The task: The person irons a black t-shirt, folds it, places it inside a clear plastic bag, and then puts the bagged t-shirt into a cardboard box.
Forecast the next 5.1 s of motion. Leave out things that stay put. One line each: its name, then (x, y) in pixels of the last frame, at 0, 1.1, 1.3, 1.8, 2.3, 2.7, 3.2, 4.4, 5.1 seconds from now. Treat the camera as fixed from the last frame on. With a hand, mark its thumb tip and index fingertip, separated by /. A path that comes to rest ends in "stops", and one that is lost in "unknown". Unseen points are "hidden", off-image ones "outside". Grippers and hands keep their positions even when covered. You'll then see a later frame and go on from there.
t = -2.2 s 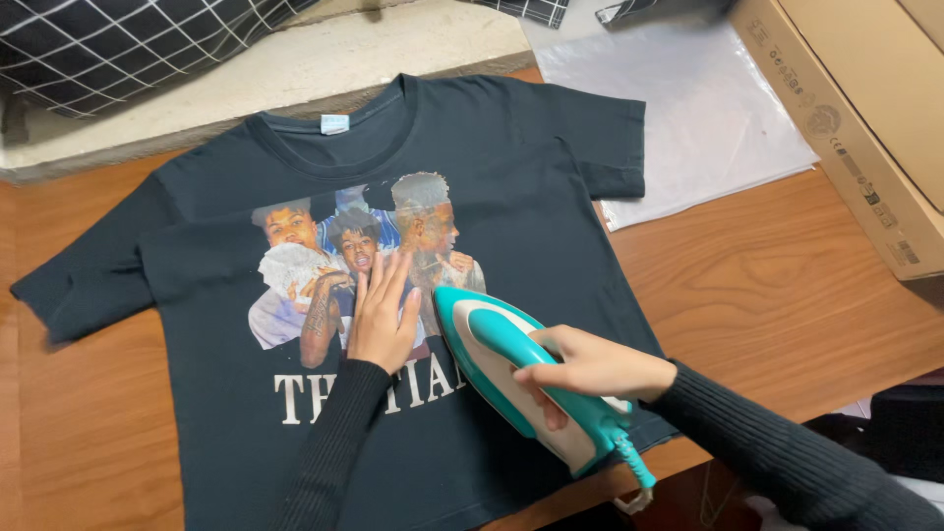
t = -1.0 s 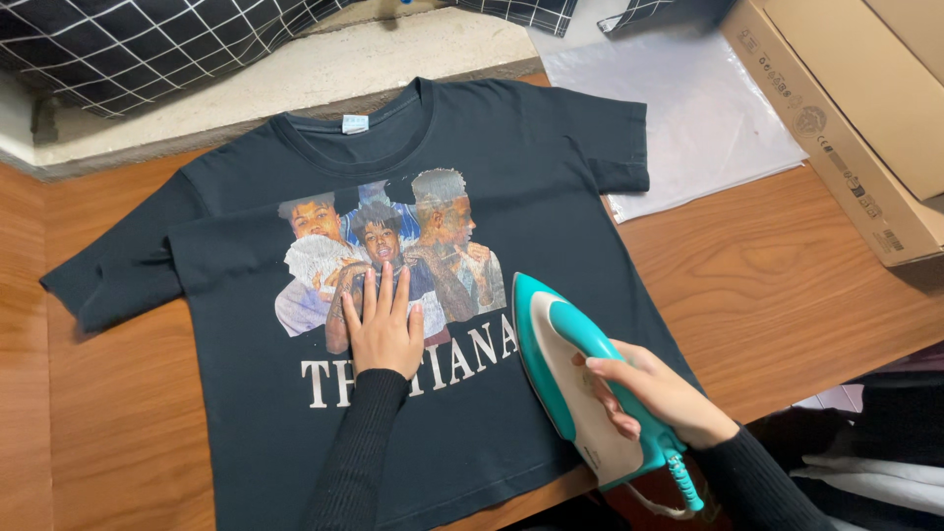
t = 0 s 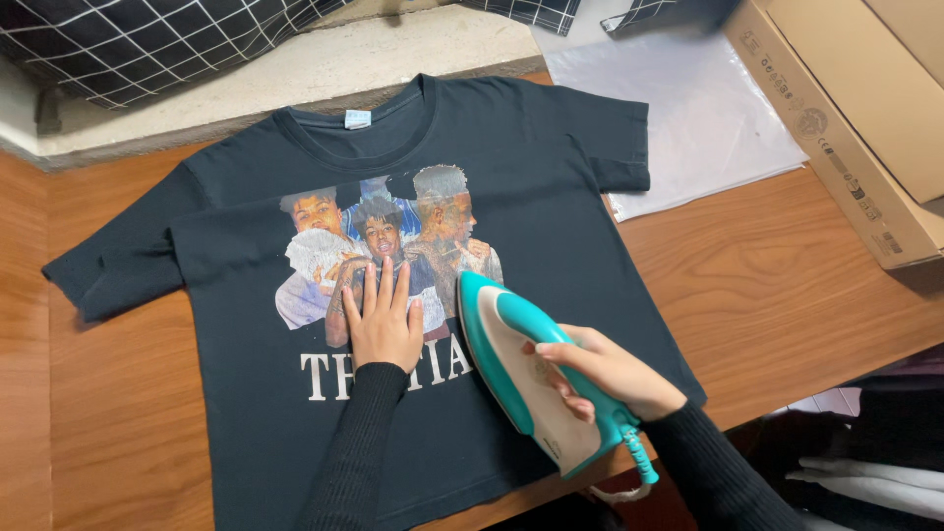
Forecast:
teal and white steam iron: (543, 375) (534, 352) (463, 353) (348, 369) (365, 415) (382, 449) (540, 400) (813, 283) (833, 302)
left hand: (418, 302)/(407, 266) (363, 329)/(348, 293) (316, 344)/(298, 310) (162, 387)/(155, 350) (173, 378)/(203, 346) (193, 364)/(215, 334) (411, 310)/(410, 273) (568, 259)/(555, 220) (569, 265)/(556, 226)
right hand: (533, 348)/(535, 363) (510, 330)/(506, 338) (416, 336)/(420, 346) (245, 379)/(264, 383) (279, 465)/(291, 468) (298, 524)/(331, 512) (499, 408)/(494, 421) (854, 263)/(873, 303) (853, 309)/(854, 299)

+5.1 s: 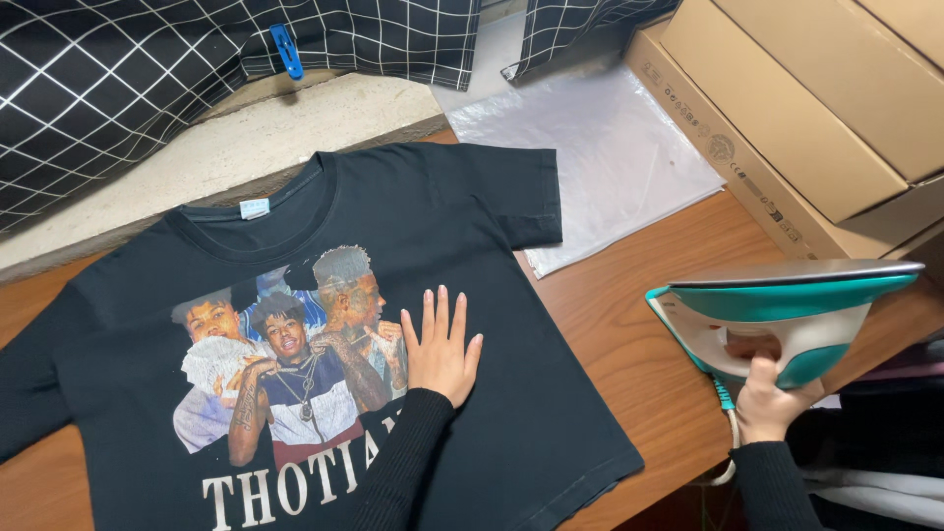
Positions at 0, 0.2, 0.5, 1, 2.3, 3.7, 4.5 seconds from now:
teal and white steam iron: (774, 322) (775, 322) (727, 321) stops
black printed t-shirt: (310, 376) (310, 376) (310, 376) (314, 382) (317, 467) (317, 452) (317, 452)
left hand: (478, 334)/(461, 295) (472, 361)/(458, 319) (406, 411)/(392, 367) (193, 436)/(159, 404) outside (281, 479)/(250, 441) (147, 457)/(133, 430)
right hand: (769, 351)/(768, 340) (769, 361)/(829, 353) (594, 390)/(598, 356) (460, 301)/(454, 272) (538, 490)/(523, 444) (402, 398)/(377, 370) (423, 327)/(408, 296)

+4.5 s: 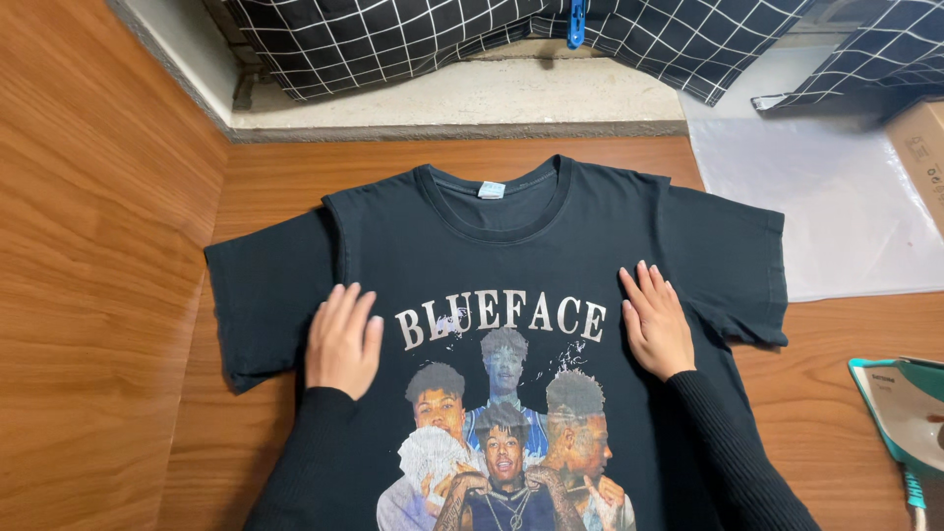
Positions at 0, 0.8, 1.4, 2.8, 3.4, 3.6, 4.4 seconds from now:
black printed t-shirt: (504, 372) (501, 366) (503, 365) (522, 314) (521, 345) (517, 348) (528, 320)
left hand: (377, 319)/(372, 294) (243, 300)/(237, 304) (380, 306)/(366, 279) (376, 195)/(367, 170) (450, 286)/(451, 249) (451, 286)/(452, 249) (465, 270)/(461, 260)
right hand: (626, 305)/(621, 271) (624, 301)/(620, 268) (623, 300)/(619, 269) (461, 256)/(460, 249) (765, 260)/(791, 253) (759, 261)/(801, 272) (595, 284)/(593, 274)

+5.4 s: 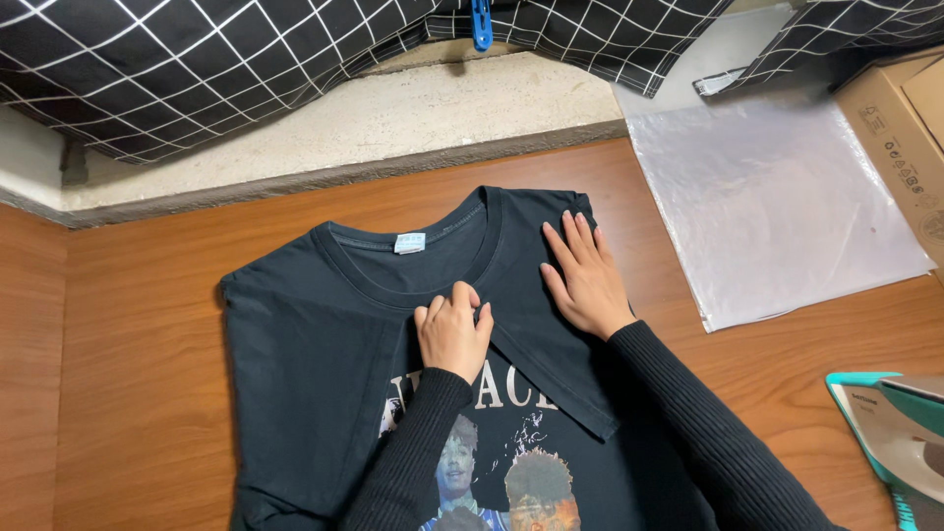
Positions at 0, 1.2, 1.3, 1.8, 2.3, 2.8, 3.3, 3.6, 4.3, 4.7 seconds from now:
black printed t-shirt: (457, 386) (449, 402) (449, 402) (449, 402) (448, 401) (443, 444) outside outside outside outside
left hand: (487, 309)/(473, 309) (551, 377)/(527, 327) (548, 379)/(524, 325) (349, 334)/(338, 309) (254, 294)/(229, 306) (193, 366)/(210, 352) outside outside outside outside/(329, 520)
right hand: (543, 265)/(545, 225) (557, 372)/(541, 329) (542, 338)/(531, 296) (556, 228)/(545, 212) (590, 213)/(587, 228) (642, 234)/(622, 260) (702, 443)/(698, 432) (664, 426)/(688, 453) (674, 503)/(682, 479) (580, 493)/(578, 439)

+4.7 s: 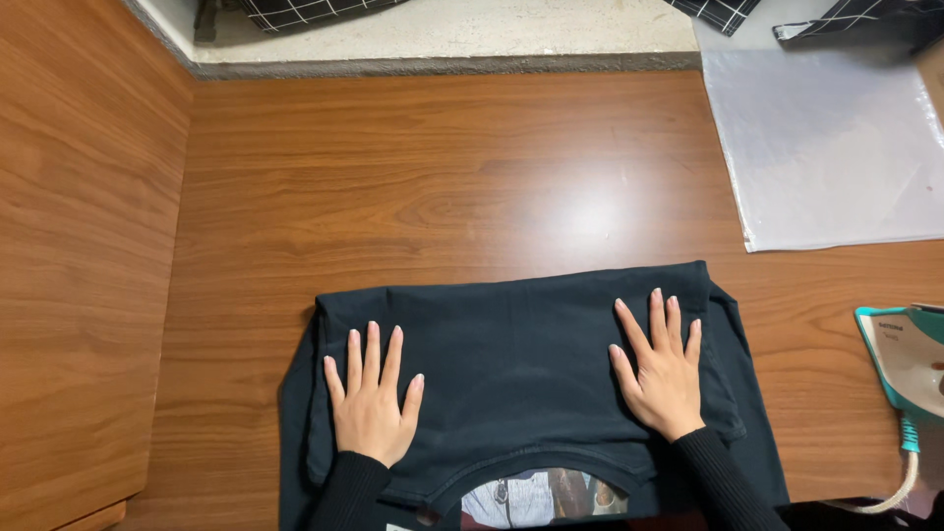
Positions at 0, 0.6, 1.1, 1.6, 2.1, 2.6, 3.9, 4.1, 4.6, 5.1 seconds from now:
black printed t-shirt: (524, 406) (507, 317) (506, 275) (506, 275) (506, 275) (506, 275) (505, 262) (504, 262) (502, 219) (517, 266)
left hand: (418, 378)/(397, 331) (411, 238)/(393, 197) (416, 182)/(399, 146) (432, 287)/(440, 259) (429, 286)/(431, 270) (456, 247)/(461, 208) (362, 137)/(342, 94) (360, 143)/(328, 126) (337, 69)/(317, 62) (311, 259)/(299, 244)
right hand: (614, 350)/(620, 304) (588, 215)/(593, 178) (585, 165)/(592, 129) (605, 272)/(592, 244) (604, 263)/(594, 245) (568, 237)/(554, 206) (633, 125)/(636, 104) (634, 126)/(638, 102) (664, 58)/(675, 54) (783, 202)/(759, 197)

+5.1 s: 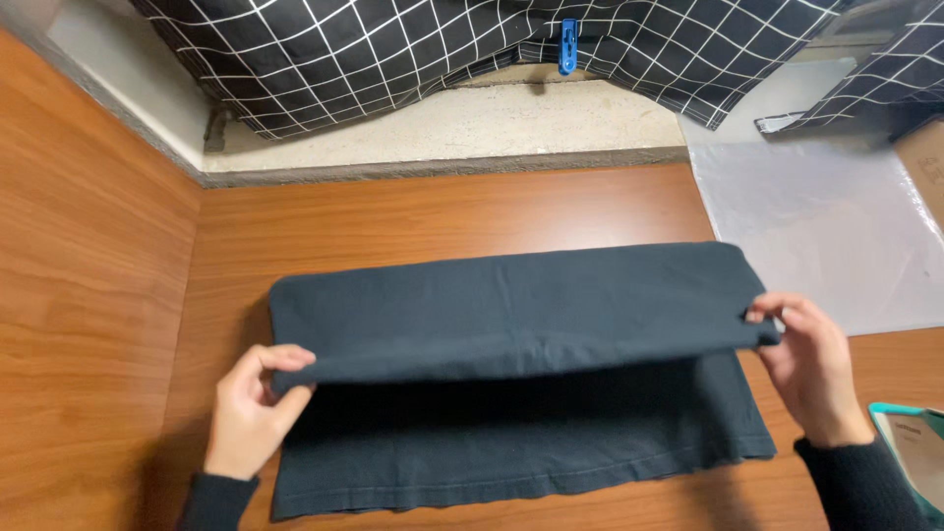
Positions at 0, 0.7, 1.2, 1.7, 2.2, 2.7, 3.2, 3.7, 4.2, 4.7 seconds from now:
black printed t-shirt: (519, 376) (521, 389) (521, 395) (520, 403) stops
left hand: (308, 385)/(296, 373) (333, 390)/(333, 420) (339, 439)/(292, 476) (313, 452)/(277, 429) (513, 451)/(509, 406) (380, 473)/(359, 421) (494, 388)/(501, 345) (448, 353)/(440, 309) (362, 379)/(340, 339) (470, 517)/(465, 442)
right hand: (786, 316)/(760, 308) (711, 352)/(695, 370) (713, 392)/(709, 388) (730, 404)/(742, 396) (518, 455)/(507, 414) (682, 418)/(683, 372) (507, 382)/(496, 345) (579, 326)/(575, 288) (701, 349)/(695, 317) (721, 399)/(738, 419)

